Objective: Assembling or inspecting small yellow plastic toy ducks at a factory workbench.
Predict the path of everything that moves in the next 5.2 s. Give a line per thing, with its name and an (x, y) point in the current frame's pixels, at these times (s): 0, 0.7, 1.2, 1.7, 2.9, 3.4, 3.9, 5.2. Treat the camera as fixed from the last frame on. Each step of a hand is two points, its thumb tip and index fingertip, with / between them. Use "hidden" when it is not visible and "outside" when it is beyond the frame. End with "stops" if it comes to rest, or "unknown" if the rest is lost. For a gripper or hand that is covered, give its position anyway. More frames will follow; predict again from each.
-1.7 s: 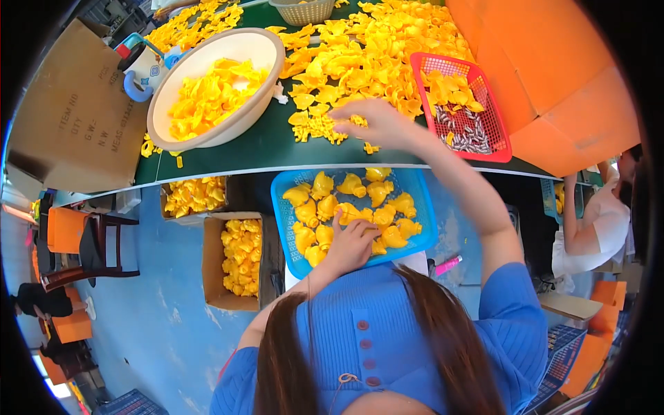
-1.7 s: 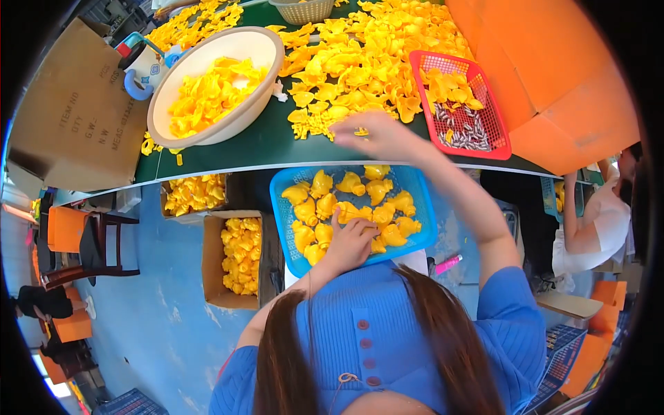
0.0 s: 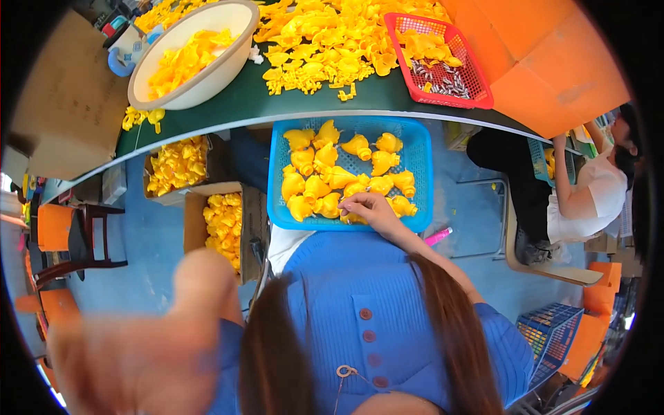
yellow plastic toy body shell: hidden hidden hidden (287, 22) (332, 168) (333, 171) (335, 175) (341, 175)
small yellow plastic insert: (343, 212) (339, 216) (345, 213) hidden (370, 138) (382, 144) (374, 144) (352, 159)
left hand: outside (400, 228)/(441, 181) (320, 32)/(309, 26) (288, 26)/(288, 26) (321, 162)/(337, 144) (315, 156)/(343, 141) (320, 159)/(345, 148) (361, 188)/(338, 153)
right hand: (351, 205)/(344, 207) (342, 210)/(336, 212) (348, 208)/(341, 211) (365, 142)/(364, 137) (373, 133)/(371, 131) (388, 140)/(382, 133) (380, 141)/(371, 133) (360, 162)/(357, 153)

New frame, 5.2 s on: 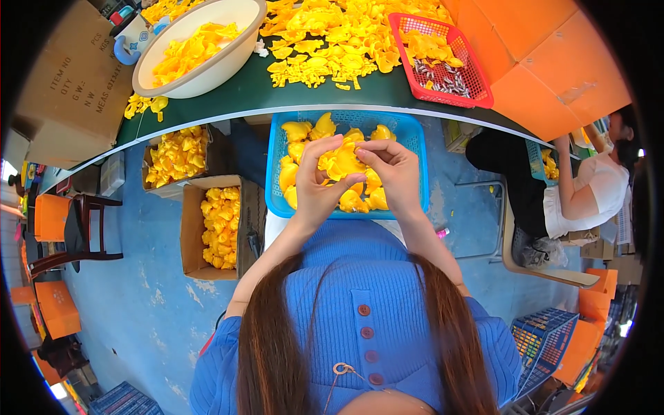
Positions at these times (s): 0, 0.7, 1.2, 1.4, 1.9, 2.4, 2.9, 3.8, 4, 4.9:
right hand: (362, 153)/(360, 144) (357, 157)/(356, 148) (358, 161)/(355, 152) (358, 162)/(354, 152) (354, 161)/(350, 150) (357, 163)/(352, 152) (352, 162)/(349, 150) (357, 160)/(354, 148) (361, 159)/(360, 148) (358, 164)/(357, 153)

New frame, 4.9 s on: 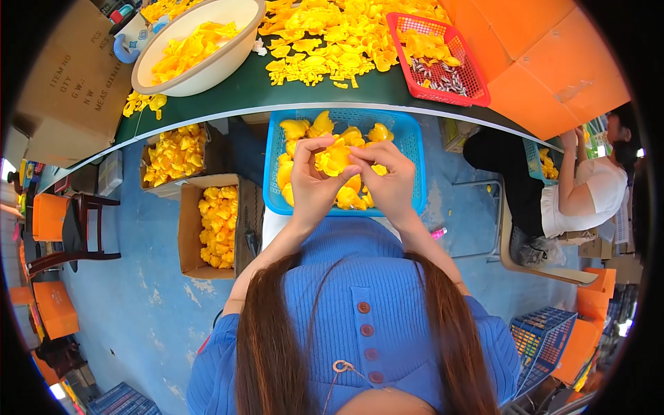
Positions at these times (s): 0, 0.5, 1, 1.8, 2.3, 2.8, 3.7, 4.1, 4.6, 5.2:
yellow plastic toy body shell: (333, 160) (334, 161) (334, 160) (328, 157) (336, 162) (327, 165) (323, 155) (330, 150) stops
left hand: (359, 171)/(333, 142) (360, 173)/(334, 143) (359, 172)/(334, 143) (350, 165)/(330, 145) (357, 174)/(336, 148) (352, 177)/(329, 151) (340, 163)/(335, 142) (344, 160)/(337, 139) (334, 152)/(328, 137) (338, 153)/(333, 139)
right hand: (356, 161)/(354, 150) (354, 163)/(353, 151) (354, 161)/(353, 148) (351, 169)/(347, 158) (358, 167)/(353, 156) (357, 173)/(348, 157) (347, 180)/(346, 159) (353, 169)/(350, 154) (433, 80)/(432, 75) (443, 85)/(445, 81)

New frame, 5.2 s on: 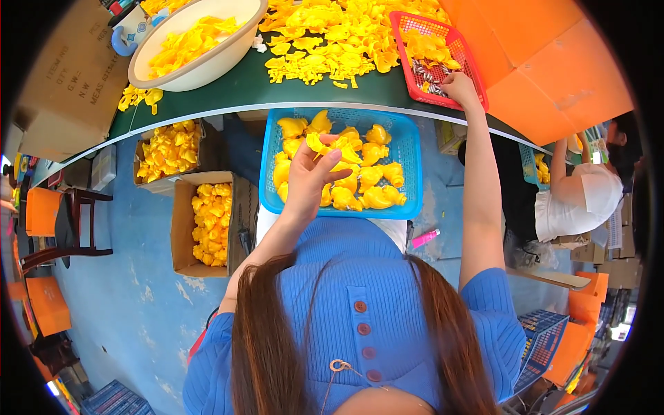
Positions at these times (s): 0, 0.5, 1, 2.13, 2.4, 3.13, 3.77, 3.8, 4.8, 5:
yellow plastic toy body shell: (330, 147) (332, 148) (337, 148) (350, 157) (351, 157) (347, 158) (342, 143) (341, 145) (320, 147) (321, 147)
small silver toy part: hidden hidden (456, 61) (371, 143) (369, 145) (363, 150) (357, 158) (356, 157) (342, 155) (342, 154)
left hand: (337, 154)/(333, 140) (338, 153)/(336, 140) (338, 154)/(337, 136) (357, 173)/(349, 139) (356, 174)/(348, 140) (329, 147)/(338, 136) (349, 162)/(337, 131) (348, 161)/(337, 131) (336, 155)/(317, 132) (337, 154)/(319, 132)
right hand: (443, 88)/(445, 85) (439, 88)/(439, 82) (454, 66)/(453, 63) (377, 151)/(376, 143) (376, 152)/(375, 144) (367, 158)/(365, 151) (364, 156)/(362, 151) (363, 157)/(361, 151) (345, 166)/(345, 154) (345, 165)/(344, 155)

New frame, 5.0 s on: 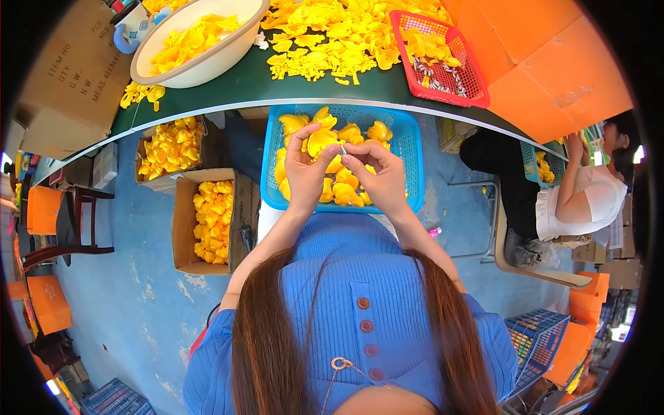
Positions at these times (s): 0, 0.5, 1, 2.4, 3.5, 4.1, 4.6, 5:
yellow plastic toy body shell: (322, 142) (317, 139) (319, 141) (337, 144) (338, 154) stops
small silver toy part: (342, 149) (340, 145) (341, 149) (339, 168) hidden hidden hidden hidden
yellow plastic toy cover shell: hidden hidden hidden (372, 120) (347, 133) (344, 136) (344, 145) (345, 145)
left hand: (337, 149)/(320, 127) (334, 147)/(317, 125) (336, 148)/(319, 125) (335, 150)/(338, 131) (354, 167)/(333, 140) stops
right hand: (346, 160)/(345, 150) (360, 151)/(357, 143) (433, 73)/(430, 69) (371, 121)/(374, 116) (360, 138)/(367, 135) stops

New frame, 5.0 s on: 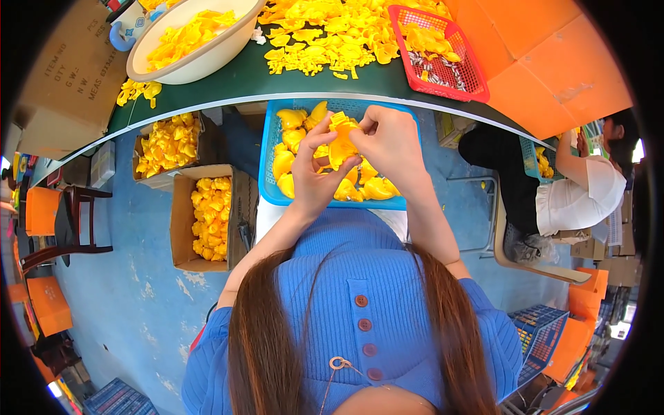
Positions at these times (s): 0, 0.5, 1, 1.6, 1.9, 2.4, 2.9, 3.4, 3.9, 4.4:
yellow plastic toy body shell: (340, 153) (337, 152) (338, 146) (337, 137) (345, 134) (335, 141) (329, 142) (326, 140) (327, 139) (320, 135)
small silver toy part: hidden hidden (357, 160) (347, 158) (351, 154) (343, 163) (335, 163) (332, 160) (333, 159) (326, 153)
yellow plastic toy cover shell: (343, 139) (339, 139) (339, 139) (338, 133) (346, 130) (336, 137) (330, 138) (327, 136) (328, 135) (320, 132)
left hand: (357, 160)/(336, 134) (356, 158)/(335, 133) (351, 156)/(331, 128) (343, 148)/(336, 120) (354, 172)/(338, 119) (354, 166)/(327, 124) (352, 168)/(317, 122) (349, 165)/(320, 121) (347, 159)/(318, 122) (339, 153)/(310, 119)
right hand: (360, 132)/(366, 132) (355, 130)/(361, 132) (351, 129)/(356, 130) (354, 122)/(347, 116) (359, 120)/(350, 113) (354, 124)/(338, 120) (350, 124)/(333, 122) (349, 125)/(333, 121) (348, 125)/(334, 122) (338, 118)/(329, 118)

